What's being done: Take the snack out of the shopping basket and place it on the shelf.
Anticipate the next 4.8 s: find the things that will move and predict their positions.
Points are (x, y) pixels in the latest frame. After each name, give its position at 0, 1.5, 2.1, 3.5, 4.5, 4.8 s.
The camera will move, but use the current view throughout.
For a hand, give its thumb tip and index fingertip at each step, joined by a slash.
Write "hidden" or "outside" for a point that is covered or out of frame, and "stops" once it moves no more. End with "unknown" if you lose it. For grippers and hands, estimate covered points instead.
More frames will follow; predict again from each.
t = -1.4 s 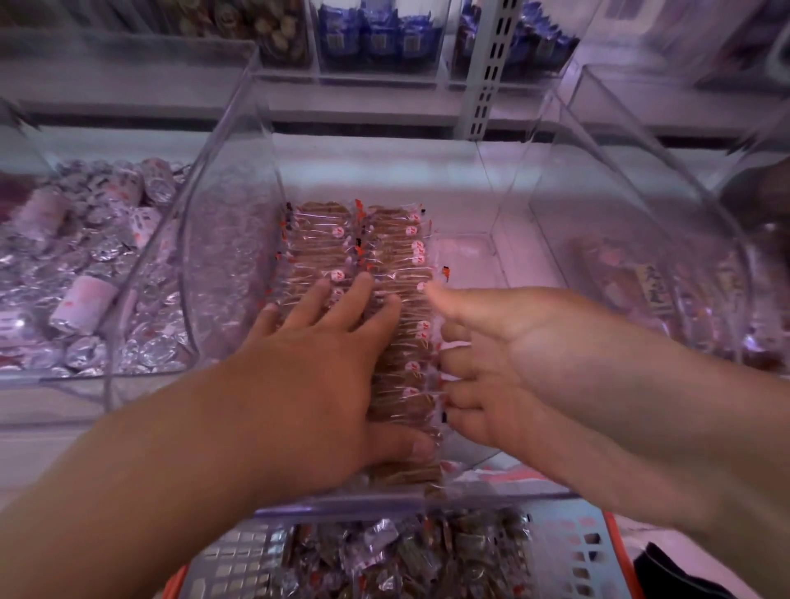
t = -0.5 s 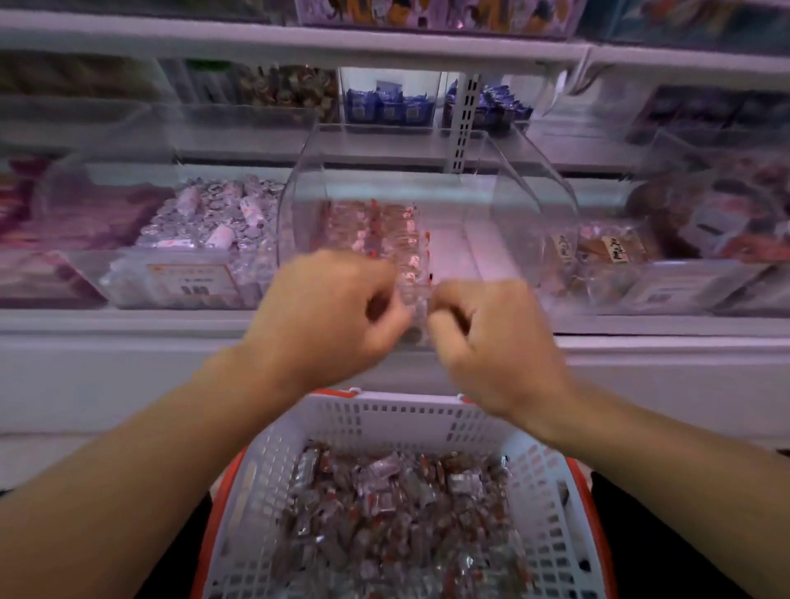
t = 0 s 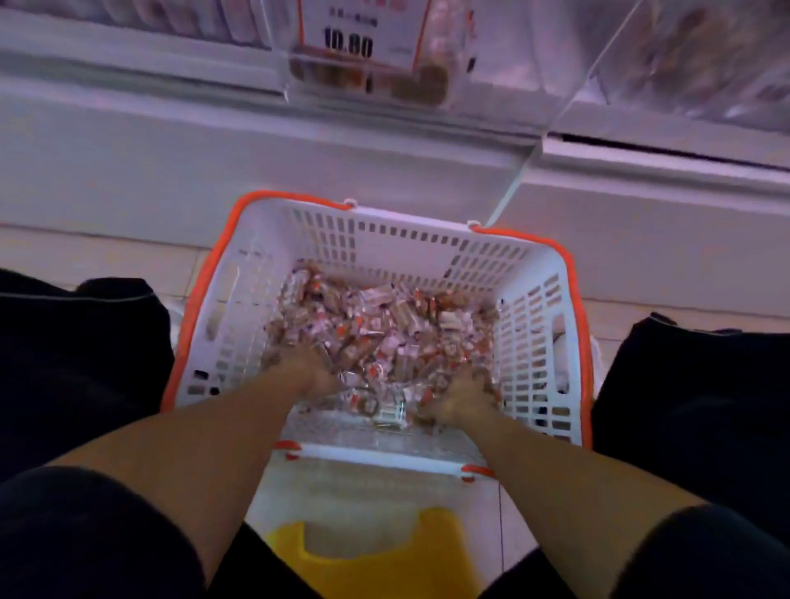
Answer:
bunch of clear-wrapped brown snacks: hidden (395, 373) (474, 213) (449, 102) outside outside
left hand: (346, 365)/(321, 361) (367, 353)/(376, 357) (415, 232)/(455, 224) (474, 122)/(503, 157) outside (459, 10)/(413, 7)
right hand: (409, 406)/(466, 368) (410, 368)/(405, 365) (496, 190)/(524, 257) (510, 129)/(462, 41) outside outside

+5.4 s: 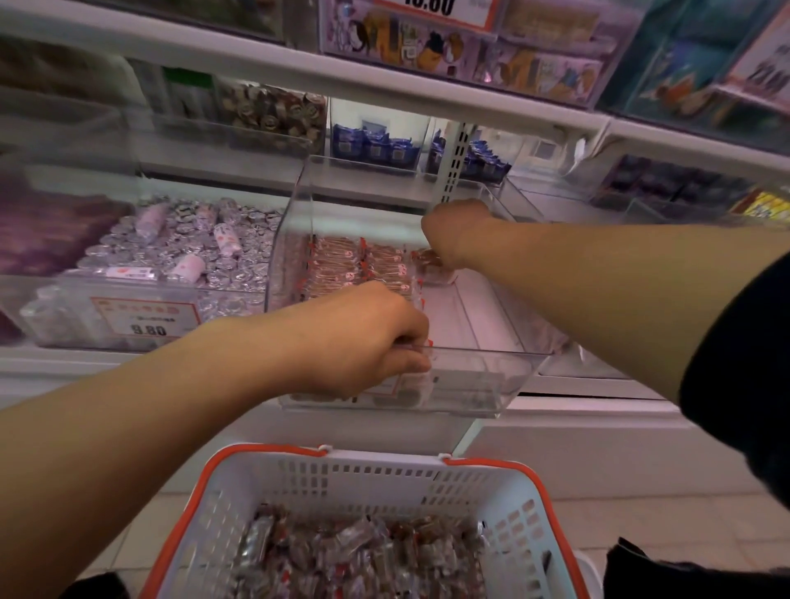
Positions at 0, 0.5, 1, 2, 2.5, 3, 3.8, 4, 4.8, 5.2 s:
bunch of clear-wrapped brown snacks: hidden hidden hidden hidden outside (397, 584) (460, 411) (466, 403) (482, 396) (473, 393)
left hand: (428, 358)/(393, 355) (444, 346)/(417, 338) outside outside outside (364, 558)/(370, 555) (423, 372)/(470, 386) (452, 357)/(477, 367) (487, 378)/(449, 342) (456, 344)/(473, 349)
right hand: (448, 248)/(439, 237) (460, 243)/(455, 240) outside outside outside outside/(411, 564) (505, 443)/(498, 383) (511, 433)/(497, 358) (475, 427)/(485, 351) (454, 418)/(475, 308)

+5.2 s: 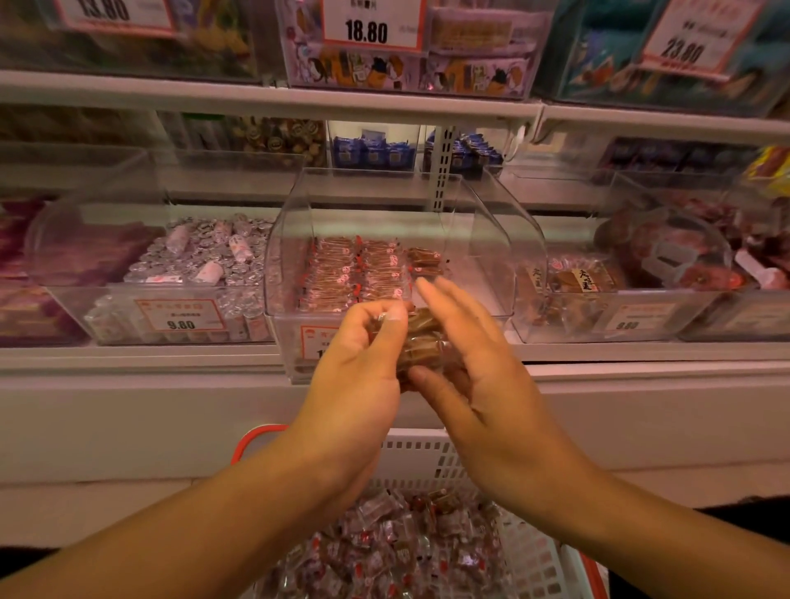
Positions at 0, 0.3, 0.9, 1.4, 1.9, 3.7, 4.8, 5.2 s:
bunch of clear-wrapped brown snacks: (422, 341) (426, 323) (425, 276) (425, 259) (422, 263) hidden hidden hidden
left hand: (404, 302)/(424, 308) (402, 287)/(411, 281) (354, 273)/(350, 277) (354, 278)/(344, 286) (351, 277)/(344, 287) outside (351, 586)/(329, 590) (351, 585)/outside
right hand: (408, 362)/(417, 273) (406, 360)/(403, 313) (435, 294)/(436, 290) (438, 271)/(434, 258) (422, 275)/(424, 254) outside outside outside

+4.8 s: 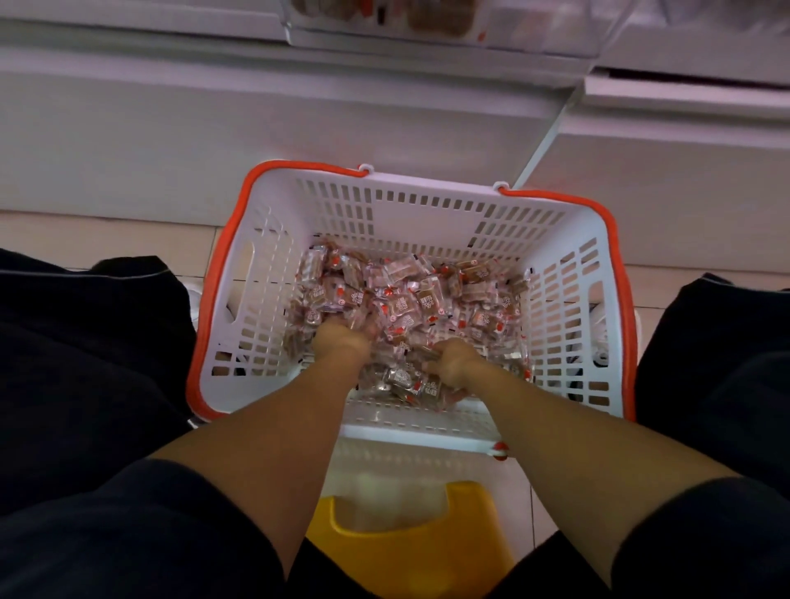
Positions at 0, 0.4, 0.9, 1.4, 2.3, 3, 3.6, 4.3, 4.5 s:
bunch of clear-wrapped brown snacks: hidden (418, 349) (429, 317) (489, 77) outside outside hidden outside outside
left hand: (374, 326)/(354, 328) (373, 324)/(377, 338) (415, 319)/(419, 325) (496, 27)/(506, 132) outside outside outside outside outside
right hand: (425, 365)/(431, 365) (452, 363)/(454, 351) (454, 310)/(453, 300) (494, 57)/(472, 18) outside outside outside outside outside

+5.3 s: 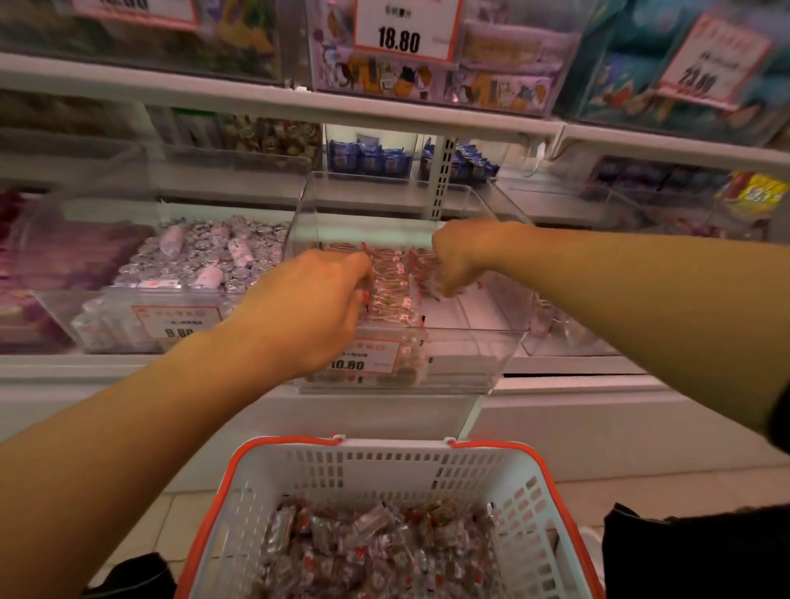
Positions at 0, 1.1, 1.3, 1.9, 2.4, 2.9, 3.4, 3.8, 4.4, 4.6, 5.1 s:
bunch of clear-wrapped brown snacks: (431, 274) (441, 296) stops
bunch of clear-wrapped brown snacks: hidden hidden hidden hidden hidden outside (387, 500) (432, 406) (441, 380) (459, 407) (476, 263)
left hand: (366, 285)/(371, 281) (391, 318)/(368, 331) (375, 474)/(357, 469) (334, 588)/(257, 598) (323, 580)/outside outside (396, 489)/(386, 511) (438, 387)/(461, 421) (464, 438)/(488, 425) (479, 462)/(474, 418) (411, 290)/(398, 281)
right hand: (441, 292)/(451, 271) (425, 235)/(428, 233) (430, 446)/(434, 456) outside/(480, 549) (414, 564)/(437, 561) outside (423, 520)/(408, 501) (469, 443)/(438, 391) (462, 402)/(425, 317) (472, 447)/(447, 395) (479, 289)/(483, 264)

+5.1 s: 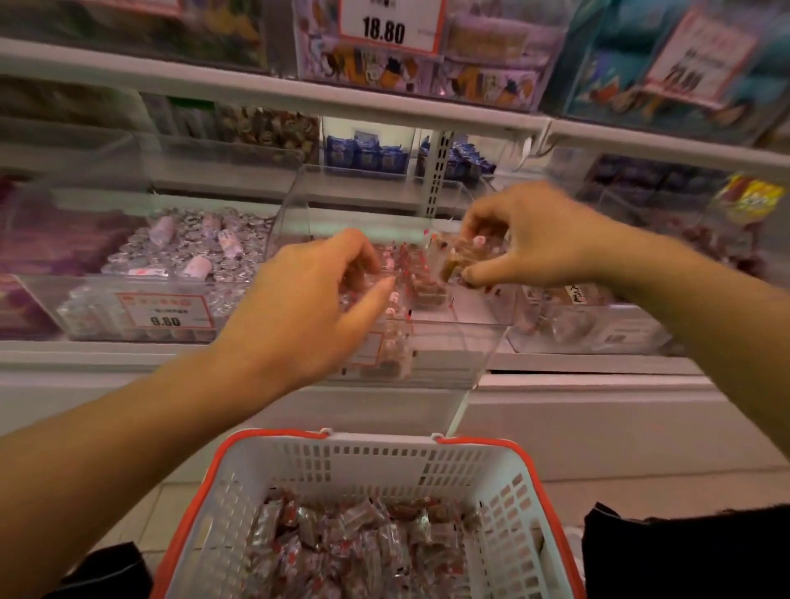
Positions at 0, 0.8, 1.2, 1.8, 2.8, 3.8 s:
bunch of clear-wrapped brown snacks: (462, 257) (427, 293) (430, 295) stops
left hand: (391, 279)/(379, 271) (364, 279)/(356, 283) (366, 283)/(357, 290) (289, 566)/(288, 535) outside outside
right hand: (462, 282)/(467, 257) (441, 296)/(442, 290) (442, 296)/(431, 274) outside/(384, 564) outside/(356, 587) outside

